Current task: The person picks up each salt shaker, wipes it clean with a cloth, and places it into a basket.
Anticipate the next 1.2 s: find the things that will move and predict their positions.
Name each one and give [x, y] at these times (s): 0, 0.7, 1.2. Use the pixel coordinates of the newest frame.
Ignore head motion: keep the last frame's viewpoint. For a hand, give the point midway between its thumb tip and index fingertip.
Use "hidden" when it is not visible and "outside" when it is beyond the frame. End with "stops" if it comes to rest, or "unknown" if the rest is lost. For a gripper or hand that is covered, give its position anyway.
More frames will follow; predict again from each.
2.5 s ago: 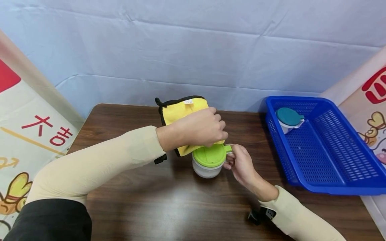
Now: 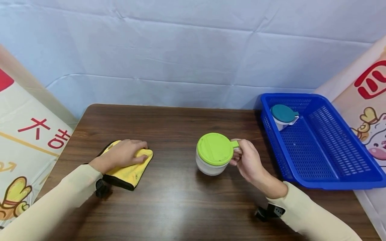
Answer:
salt shaker with lime green lid: [214, 154] [224, 143] [237, 132]
right hand: [241, 147] [253, 135] [267, 123]

